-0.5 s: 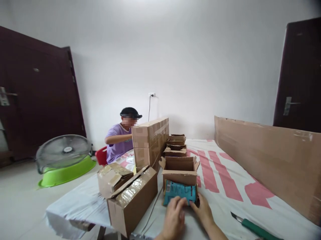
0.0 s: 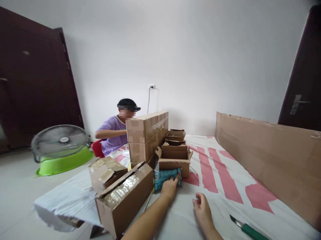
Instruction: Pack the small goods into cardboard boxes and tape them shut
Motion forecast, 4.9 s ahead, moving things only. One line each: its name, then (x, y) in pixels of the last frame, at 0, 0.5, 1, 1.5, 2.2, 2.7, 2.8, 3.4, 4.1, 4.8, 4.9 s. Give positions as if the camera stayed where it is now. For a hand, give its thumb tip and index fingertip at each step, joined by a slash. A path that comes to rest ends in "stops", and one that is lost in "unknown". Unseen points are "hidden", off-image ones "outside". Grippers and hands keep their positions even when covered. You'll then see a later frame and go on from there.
blue snack packet: (167, 179) (167, 164) stops
open cardboard box: (174, 161) (175, 153) stops
small taped cardboard box: (125, 197) (125, 197) (125, 197) (141, 200) (192, 217) (192, 217) (193, 216) (191, 216) (193, 216) (196, 213) (197, 214)
small taped cardboard box: (107, 173) (107, 173) (107, 173) (107, 173) (107, 173) (107, 185) (104, 194) (128, 201) (133, 197) stops
left hand: (173, 184)/(179, 174) (175, 177)/(174, 164) (154, 216)/(157, 199) (136, 221)/(121, 198) (142, 193)/(139, 175) (97, 196)/(105, 179) (86, 207)/(101, 187) (110, 209)/(119, 198) (149, 221)/(156, 210) (176, 211)/(179, 206) (176, 210)/(179, 206)
right hand: (195, 200)/(196, 196) (194, 201)/(194, 198) (193, 202)/(193, 201) (197, 197)/(197, 195) (183, 211)/(184, 193) stops

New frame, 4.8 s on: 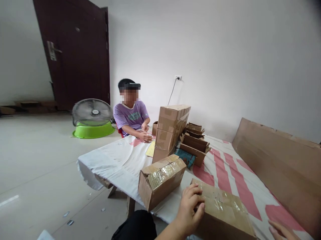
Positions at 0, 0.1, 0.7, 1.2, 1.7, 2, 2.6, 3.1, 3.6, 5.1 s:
small taped cardboard box: (221, 213) (221, 215) (219, 210) (218, 209) (217, 207) (218, 209) (217, 210) (220, 212) (220, 215) (223, 218)
green utility knife: outside outside (276, 239) (228, 190) (228, 191) (253, 203) outside outside stops
left hand: (202, 205)/(206, 202) (202, 204)/(205, 201) (202, 202)/(205, 201) (201, 203)/(199, 196) (200, 202)/(198, 197) (200, 202)/(197, 194) (201, 203)/(198, 194) (200, 203)/(201, 200) (201, 210)/(203, 210) (216, 215)/(220, 206)

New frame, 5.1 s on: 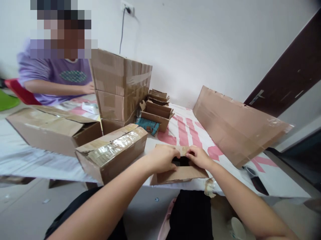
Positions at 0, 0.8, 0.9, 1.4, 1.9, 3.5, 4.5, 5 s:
small taped cardboard box: (180, 167) (175, 167) (176, 168) (176, 165) (175, 165) (179, 163) (172, 151) (172, 151)
small green and white package: hidden hidden hidden hidden (174, 164) (169, 164) (188, 117) (175, 204)
left hand: (174, 167)/(178, 159) (186, 158)/(182, 159) (186, 157)/(182, 159) (178, 143)/(181, 143) (174, 149)/(167, 148) (166, 177)/(158, 165) (180, 123)/(181, 109) (170, 216)/(173, 190)
right hand: (187, 155)/(187, 156) (195, 146)/(193, 147) (205, 145)/(203, 145) (213, 196)/(208, 191) (213, 183)/(212, 184) (182, 163)/(179, 163) (195, 123)/(196, 113) (181, 174)/(185, 164)

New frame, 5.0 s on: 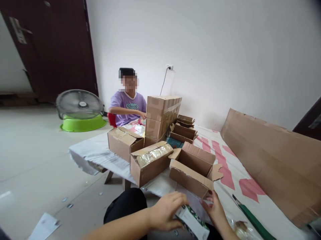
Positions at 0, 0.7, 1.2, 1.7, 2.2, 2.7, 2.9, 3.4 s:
small taped cardboard box: (193, 171) (192, 160) (194, 158) (186, 151) (185, 149) (185, 148) (185, 148) (184, 144)
small green and white package: (192, 222) (188, 181) (188, 181) (188, 181) (188, 181) (183, 166) (182, 166) (177, 160)
left hand: (186, 233)/(191, 207) (177, 167)/(173, 161) (178, 165)/(180, 149) (182, 173)/(180, 161) (185, 188)/(186, 174) (176, 170)/(180, 161) (175, 168)/(179, 161) (178, 169)/(179, 160)
right hand: (202, 200)/(208, 190) (200, 181)/(203, 177) (198, 176)/(204, 172) (192, 157)/(197, 159) (188, 158)/(195, 157) (188, 163)/(195, 160) (186, 167)/(193, 162) (183, 165)/(182, 157)

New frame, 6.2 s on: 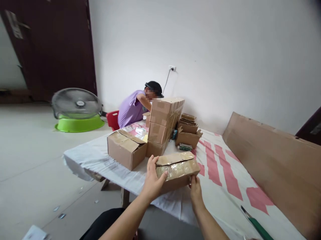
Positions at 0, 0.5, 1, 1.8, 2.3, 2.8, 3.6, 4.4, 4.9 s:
small taped cardboard box: (176, 171) (198, 189) (198, 189) (198, 190) (197, 188) (198, 188) (198, 189) (200, 188) (201, 186)
green utility knife: (257, 225) (262, 227) (257, 223) (190, 168) (229, 184) (252, 221) hidden hidden (258, 232)
left hand: (164, 170)/(158, 157) (186, 172)/(185, 166) unknown

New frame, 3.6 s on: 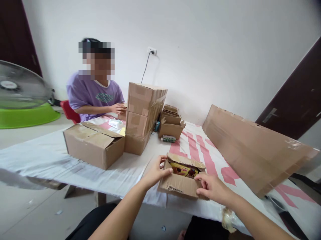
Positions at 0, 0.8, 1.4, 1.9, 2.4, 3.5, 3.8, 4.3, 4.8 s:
small taped cardboard box: (184, 178) (185, 176) (185, 174) (179, 178) (180, 173) (185, 162) stops
yellow snack box: (184, 170) (184, 170) (184, 170) (184, 169) (194, 150) (203, 193) (202, 134) (209, 179) (173, 165)
left hand: (172, 169)/(170, 159) (174, 179)/(172, 155) (171, 189)/(168, 152) (160, 186)/(162, 151) (168, 174)/(164, 149) unknown
right hand: (198, 190)/(196, 182) (201, 171)/(196, 160) (206, 167)/(201, 167) (189, 174)/(188, 166) (203, 155)/(204, 146) (204, 199)/(203, 191) (209, 143)/(210, 135) (206, 188)/(203, 180) (177, 170)/(181, 161)

